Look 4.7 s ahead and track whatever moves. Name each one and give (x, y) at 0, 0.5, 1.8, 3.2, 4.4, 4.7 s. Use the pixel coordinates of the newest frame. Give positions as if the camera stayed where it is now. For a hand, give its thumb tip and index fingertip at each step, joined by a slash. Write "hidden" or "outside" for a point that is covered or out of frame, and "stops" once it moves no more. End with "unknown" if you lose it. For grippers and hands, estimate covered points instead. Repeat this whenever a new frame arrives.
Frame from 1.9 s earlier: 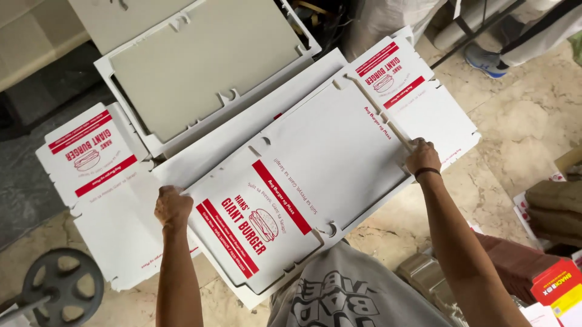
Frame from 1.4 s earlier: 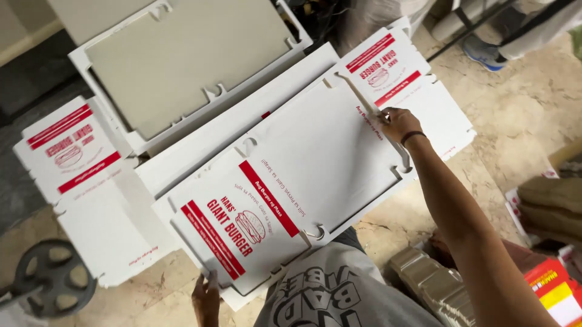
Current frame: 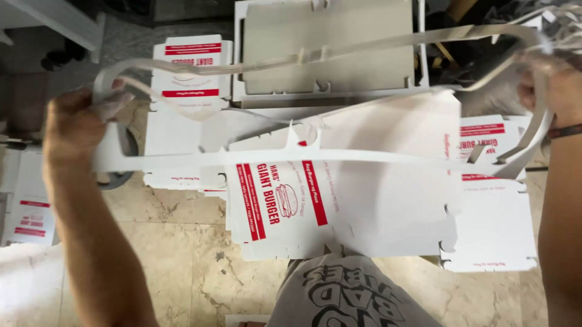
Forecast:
white cardboard offcut frames: (318, 104) (344, 182) outside (325, 39) (319, 46) (324, 39)
left hand: (128, 100)/(122, 94) (200, 178)/(196, 167) (220, 41)/(214, 35) (249, 97)/(255, 89) unknown
right hand: (520, 59)/(516, 66) (486, 150)/(490, 160) outside (413, 98)/(399, 94) (407, 101)/(399, 104) (403, 103)/(396, 106)

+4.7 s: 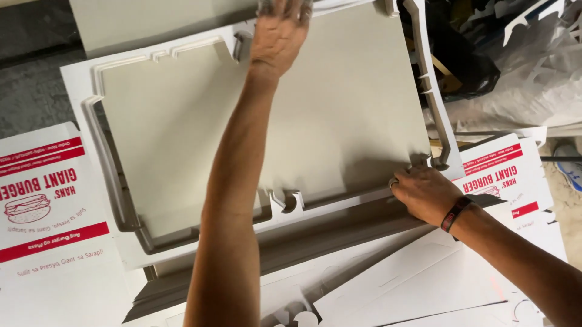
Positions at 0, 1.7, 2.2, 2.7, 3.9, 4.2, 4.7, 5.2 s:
white cardboard offcut frames: (266, 123) (285, 141) stops
bunch of die-cut burger box blanks: (418, 300) (418, 300) outside outside outside outside outside outside
right hand: (413, 189)/(402, 191) (547, 276)/(530, 263) outside/(519, 314) (527, 260)/(509, 248) (505, 154)/(528, 140) outside outside outside

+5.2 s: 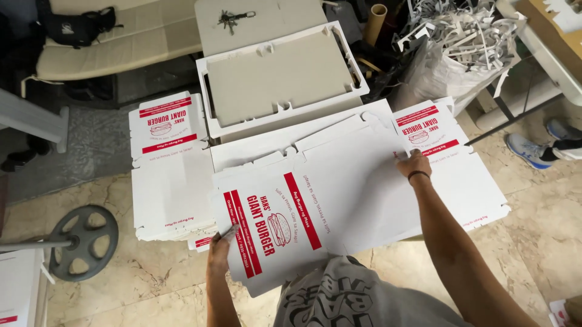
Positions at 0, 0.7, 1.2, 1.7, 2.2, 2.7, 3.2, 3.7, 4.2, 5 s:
bunch of die-cut burger box blanks: (320, 202) (316, 218) (320, 161) (309, 183) (314, 181) (276, 189) (240, 156) (143, 190) (114, 179) (170, 152)
left hand: (229, 230)/(234, 225) (228, 221)/(228, 219) (188, 192)/(185, 187) (185, 184)/(144, 157) (195, 185)/(149, 158) (204, 199)/(172, 186) (172, 212)/(185, 204) (88, 226)/(86, 227) (40, 197)/(32, 190) (146, 211)/(134, 205)
right hand: (399, 162)/(411, 155) (402, 195)/(416, 197) (445, 169)/(449, 172) (457, 144)/(471, 128) (455, 153)/(448, 127) (330, 185)/(344, 180) (208, 117)/(228, 113) (127, 148)/(141, 154) (140, 142)/(154, 150) (205, 189)/(224, 180)

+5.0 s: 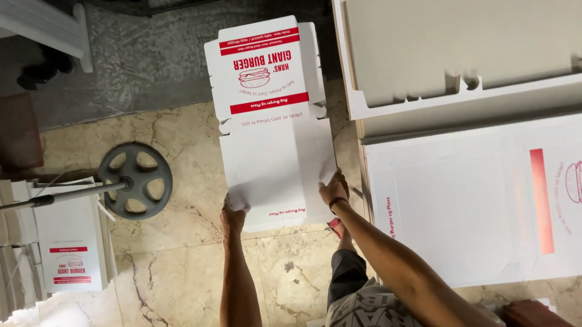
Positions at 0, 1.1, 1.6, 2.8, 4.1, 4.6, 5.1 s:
bunch of die-cut burger box blanks: (271, 127) (270, 142) stops
bunch of printed burger box sheets with borders: (505, 202) (492, 210) (512, 204) (515, 199) (515, 227) (526, 240) (541, 243)
left hand: (249, 205)/(229, 192) (398, 269)/(379, 251) (410, 261)/(384, 244) (395, 261)/(384, 255) (398, 307)/(380, 292) (543, 282)/(496, 269) outside
right hand: (318, 184)/(337, 172) outside outside outside outside outside outside

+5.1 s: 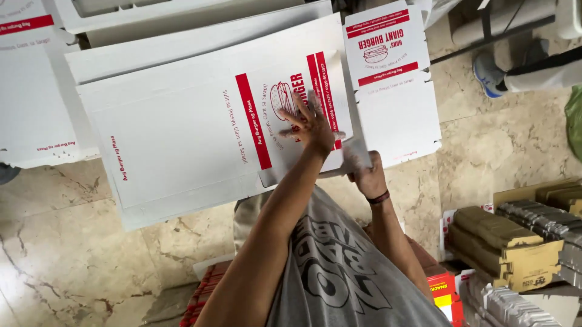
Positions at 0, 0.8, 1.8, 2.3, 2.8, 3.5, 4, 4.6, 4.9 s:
bunch of printed burger box sheets with borders: (223, 125) (221, 123) (223, 127) (225, 118) (237, 115) (235, 113) (235, 107) (239, 107) (240, 108)
left hand: (332, 132)/(314, 92) (284, 62)/(281, 37) (288, 99)/(305, 68) (234, 156)/(236, 134) (232, 182)/(261, 166) (246, 158)/(278, 154) (261, 157)/(288, 143) (254, 164)/(283, 150) (272, 168)/(284, 148)
right hand: (344, 159)/(350, 179) (334, 59)/(343, 79) (355, 52)/(350, 54) (369, 142)/(363, 143) (271, 165)/(271, 161) (275, 165)/(282, 164) (282, 168)/(277, 170) (269, 164)/(270, 180) (266, 161)/(263, 184)

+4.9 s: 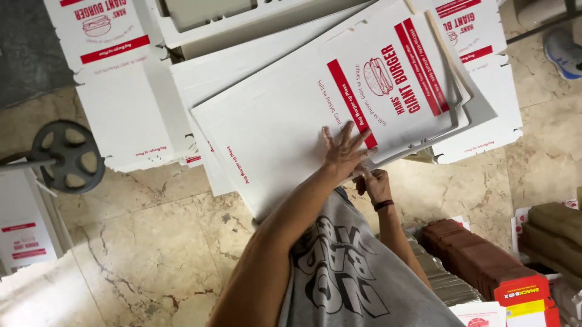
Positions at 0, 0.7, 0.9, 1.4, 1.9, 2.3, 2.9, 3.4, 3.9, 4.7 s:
bunch of printed burger box sheets with borders: (332, 114) (333, 114) (332, 110) (333, 119) (322, 116) (329, 122) (326, 125) (327, 123) (332, 118) (323, 123)
left hand: (366, 171)/(378, 150) (334, 171)/(354, 148) (334, 170)/(350, 146) (344, 162)/(353, 149) (279, 192)/(292, 172) (268, 203)/(288, 179) (260, 204)/(288, 176) (257, 200)/(287, 175) (264, 189)/(291, 175) (318, 75)/(308, 46)
right hand: (358, 164)/(355, 187) (359, 165)/(359, 179) (359, 167)/(363, 172) (368, 173)/(370, 182) (315, 204)/(315, 199) (282, 221)/(282, 213) (269, 220)/(269, 229) (265, 220)/(268, 227) (264, 216)/(267, 219) (345, 175)/(344, 172)

